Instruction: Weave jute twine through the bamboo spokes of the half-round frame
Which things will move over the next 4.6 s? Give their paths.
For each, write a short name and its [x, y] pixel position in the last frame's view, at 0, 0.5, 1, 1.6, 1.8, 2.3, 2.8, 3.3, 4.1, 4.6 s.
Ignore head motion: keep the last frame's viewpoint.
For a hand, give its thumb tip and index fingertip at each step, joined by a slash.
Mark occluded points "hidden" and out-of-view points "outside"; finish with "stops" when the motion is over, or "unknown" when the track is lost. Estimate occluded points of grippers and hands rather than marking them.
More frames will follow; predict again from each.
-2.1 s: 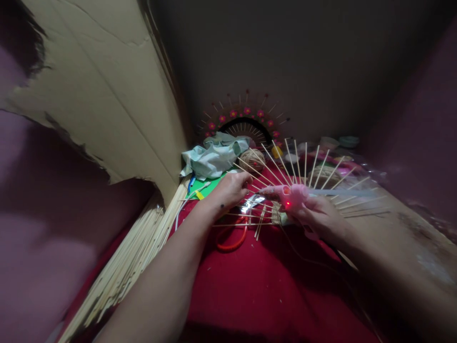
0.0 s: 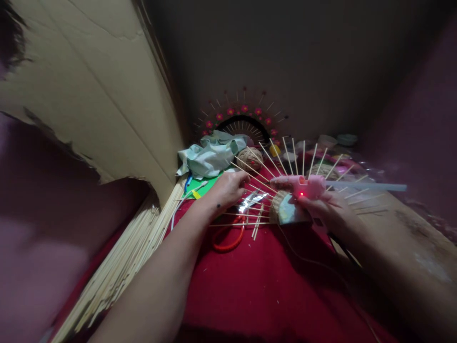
pink hot glue gun: [309, 188] [304, 186] [301, 186] [299, 185] [298, 186] [297, 185] [297, 186] [304, 184] [311, 180] [309, 178]
right hand: [299, 199]/[293, 207] [294, 198]/[301, 212] [291, 197]/[298, 210] [289, 197]/[298, 211] [288, 197]/[298, 212] [288, 197]/[297, 211] [287, 196]/[299, 212] [293, 194]/[298, 209] [298, 187]/[297, 201] [296, 186]/[296, 202]

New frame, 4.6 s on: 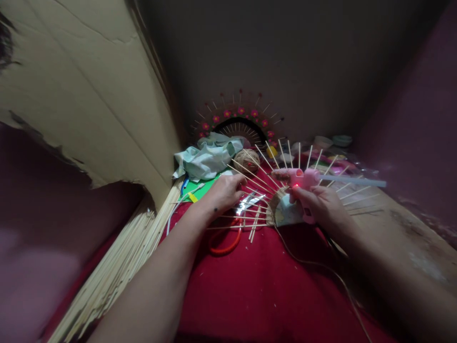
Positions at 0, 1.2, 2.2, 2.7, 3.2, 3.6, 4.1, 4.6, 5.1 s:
pink hot glue gun: [305, 180] [303, 179] hidden hidden [424, 246] stops
jute twine strand: [298, 260] [298, 260] [298, 260] [298, 260] [298, 260] [293, 249] [294, 239] [291, 236] [295, 234]

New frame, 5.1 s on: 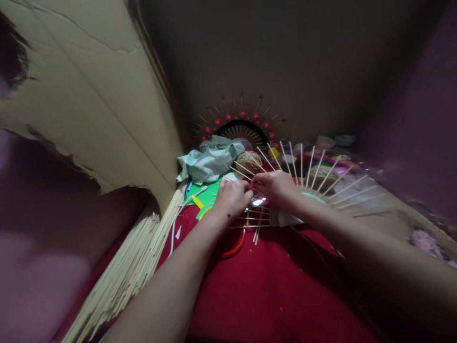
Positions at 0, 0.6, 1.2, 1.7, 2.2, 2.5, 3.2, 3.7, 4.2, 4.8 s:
jute twine strand: [299, 235] [302, 234] [315, 200] [265, 174] [286, 220] [274, 188] [270, 183] [263, 194] [259, 188] [257, 186]
left hand: [252, 190]/[249, 194] [250, 197]/[254, 193] [250, 197]/[252, 198] [250, 197]/[252, 200] [250, 195]/[251, 197] [250, 196]/[252, 200] [251, 199]/[254, 200] [251, 198]/[254, 196] [253, 198]/[256, 198] [247, 182]/[251, 178]
right hand: [255, 184]/[253, 185] [254, 183]/[251, 183] [272, 173]/[275, 177] [223, 154]/[225, 159] [222, 171]/[221, 170] [250, 163]/[252, 166] [288, 183]/[289, 178] [266, 184]/[264, 184] [269, 178]/[267, 182] [269, 174]/[266, 178]

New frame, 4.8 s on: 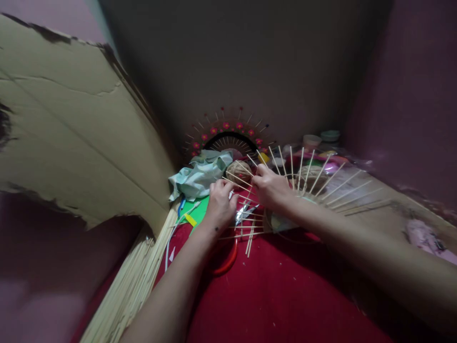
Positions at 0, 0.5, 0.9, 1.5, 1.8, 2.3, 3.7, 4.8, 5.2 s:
jute twine strand: [248, 194] [249, 191] [250, 192] [251, 188] [252, 188] [252, 187] [256, 174] [248, 174] [264, 184]
left hand: [235, 194]/[239, 189] [244, 191]/[249, 189] [249, 191]/[252, 195] [250, 189]/[250, 191] [251, 190]/[251, 193] [250, 191]/[250, 194] [250, 191]/[251, 194] [247, 192]/[245, 187] [249, 192]/[251, 182]
right hand: [254, 183]/[254, 187] [256, 184]/[256, 187] [256, 185]/[257, 187] [256, 186]/[256, 188] [257, 187]/[257, 189] [255, 187]/[256, 188] [266, 156]/[266, 161] [252, 159]/[253, 159] [286, 167]/[282, 169]

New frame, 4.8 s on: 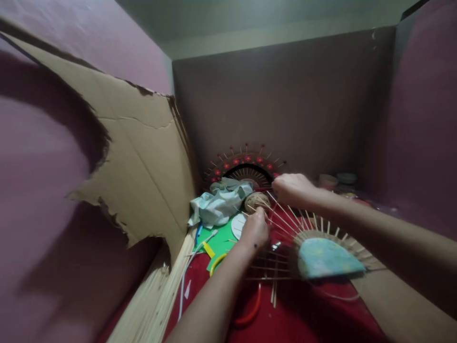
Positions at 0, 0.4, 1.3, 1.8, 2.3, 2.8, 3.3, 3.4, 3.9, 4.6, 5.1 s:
half-round frame with bamboo spokes: [322, 238] [319, 239] [319, 243] [317, 240] [318, 239] [319, 238] [322, 240] [323, 242] [318, 245] [321, 245] [317, 248]
jute twine strand: [273, 207] [288, 219] [279, 222] [279, 220] [278, 221] stops
left hand: [270, 226]/[268, 220] [272, 225]/[274, 215] [274, 225]/[275, 220] [274, 225]/[276, 220] [273, 225]/[275, 220] [266, 212]/[270, 210] unknown
right hand: [278, 192]/[278, 193] [313, 205]/[308, 206] [287, 214]/[283, 217] [285, 214]/[284, 218] [283, 216]/[284, 220] [284, 214]/[285, 218] [287, 215]/[287, 220] [287, 216]/[287, 221] [282, 219]/[281, 223] stops

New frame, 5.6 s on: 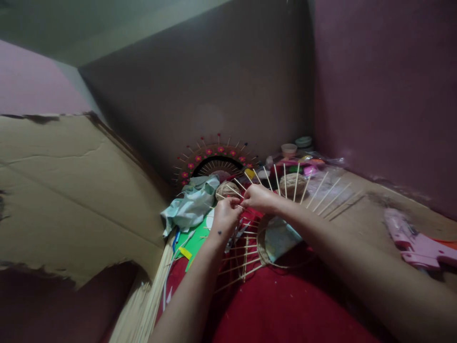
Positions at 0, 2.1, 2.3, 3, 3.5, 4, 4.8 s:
pink hot glue gun: [413, 244] [290, 189] [270, 191] [264, 200] [262, 203] [263, 204] [268, 200]
jute twine strand: [241, 209] [259, 209] [255, 211] [246, 213] [247, 213] stops
right hand: [243, 207]/[246, 208] [288, 200]/[292, 209] [267, 205]/[281, 215] [266, 216]/[280, 228] [268, 219]/[283, 229] [270, 219]/[283, 230] [269, 215]/[279, 224]

